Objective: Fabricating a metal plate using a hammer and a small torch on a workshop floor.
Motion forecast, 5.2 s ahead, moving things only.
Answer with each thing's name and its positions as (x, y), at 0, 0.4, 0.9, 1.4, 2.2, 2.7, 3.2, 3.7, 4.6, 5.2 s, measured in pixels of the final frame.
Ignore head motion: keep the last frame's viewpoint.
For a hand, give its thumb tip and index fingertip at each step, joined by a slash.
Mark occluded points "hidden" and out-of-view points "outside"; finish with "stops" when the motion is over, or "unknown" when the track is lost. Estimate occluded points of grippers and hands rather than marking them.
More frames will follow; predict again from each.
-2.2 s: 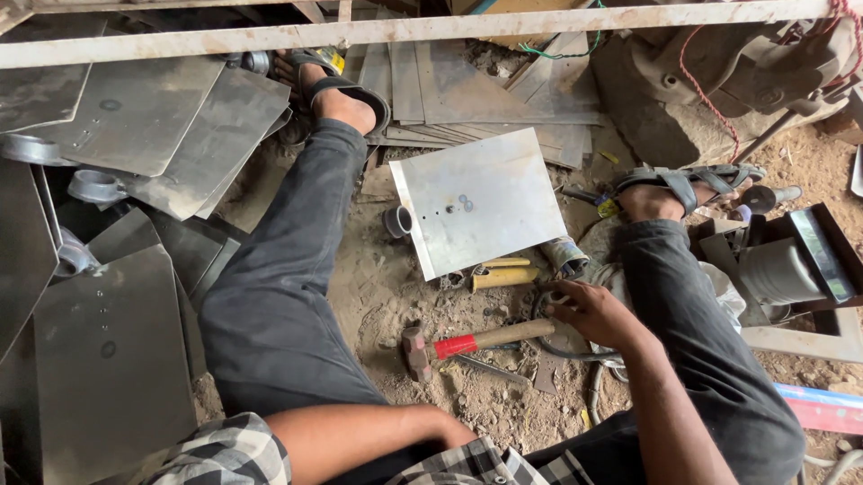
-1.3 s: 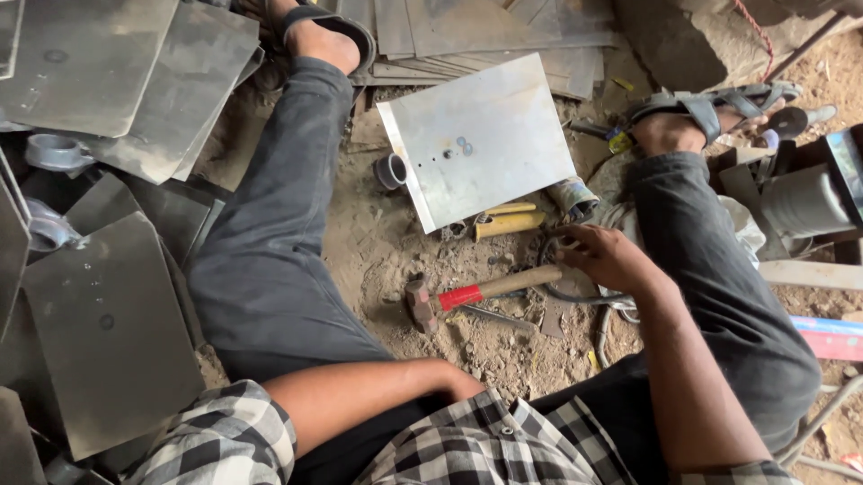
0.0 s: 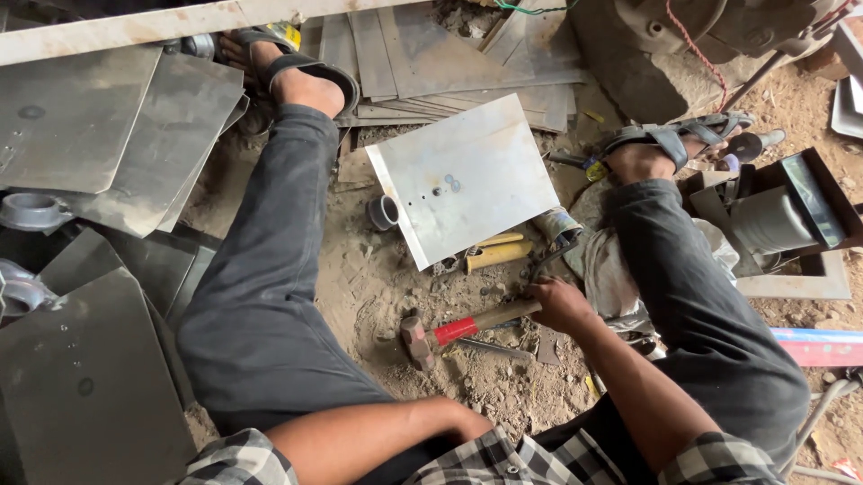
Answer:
hammer with red-banded wooden handle: (467, 326) (464, 323) (466, 342) (472, 361) stops
left hand: (312, 70)/(299, 52) (306, 84)/(303, 72) (320, 76)/(315, 77) (312, 83)/(308, 86) (289, 165)/(285, 165) (291, 183)/(288, 181) (302, 214)/(298, 213) (309, 232)/(305, 229) (324, 236)/(319, 233) (333, 239)/(328, 236)
right hand: (532, 315)/(521, 293) (526, 308)/(519, 296) (538, 353)/(526, 337) (546, 280)/(548, 281) (548, 293)/(550, 287) (550, 290)/(553, 286) (549, 304)/(543, 281) (545, 305)/(546, 281) (541, 307)/(540, 287) (538, 303)/(535, 285)

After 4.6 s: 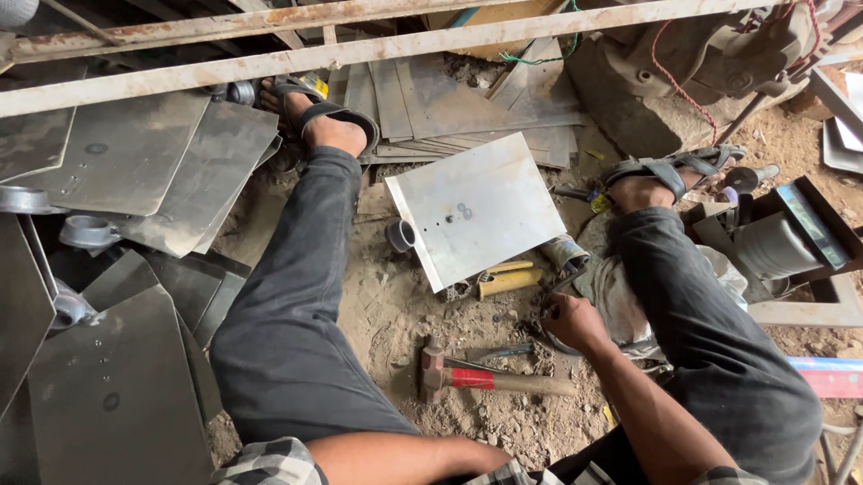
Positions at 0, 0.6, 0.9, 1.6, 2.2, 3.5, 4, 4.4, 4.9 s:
left hand: (344, 251)/(339, 250) (352, 254)/(348, 252) (355, 256)/(350, 254) (364, 256)/(357, 254) (367, 255)/(360, 253) (492, 323)/(481, 301) (422, 264)/(420, 220) (412, 239)/(409, 221) (423, 246)/(408, 246)
right hand: (546, 321)/(545, 303) (543, 317)/(540, 301) (542, 318)/(540, 299) (542, 317)/(539, 299) (542, 317)/(542, 297) (515, 313)/(504, 303) (509, 315)/(499, 312) (508, 322)/(503, 318) (503, 326)/(500, 326)

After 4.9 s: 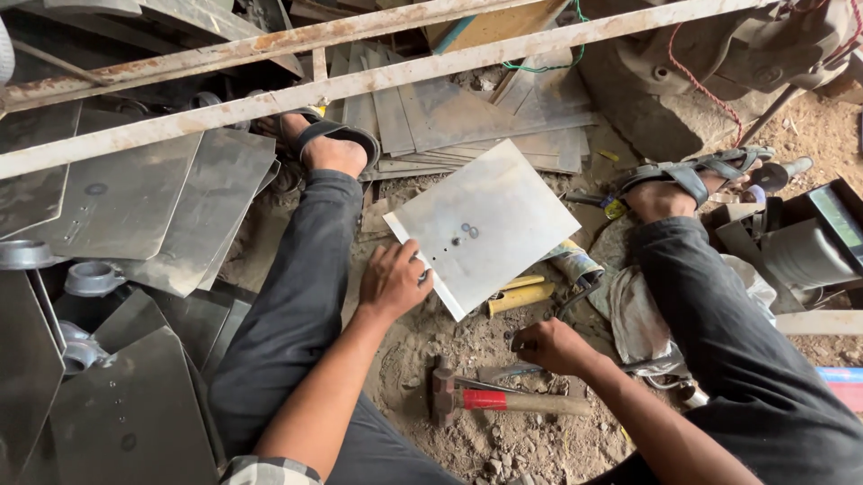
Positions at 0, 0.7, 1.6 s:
shiny metal plate with ring socket: (481, 228) (474, 227) (490, 188)
left hand: (430, 273)/(415, 274) (458, 279)/(449, 281) (431, 223)/(428, 228)
right hand: (517, 351)/(514, 351) (519, 358)/(522, 362) (529, 364)/(526, 360)

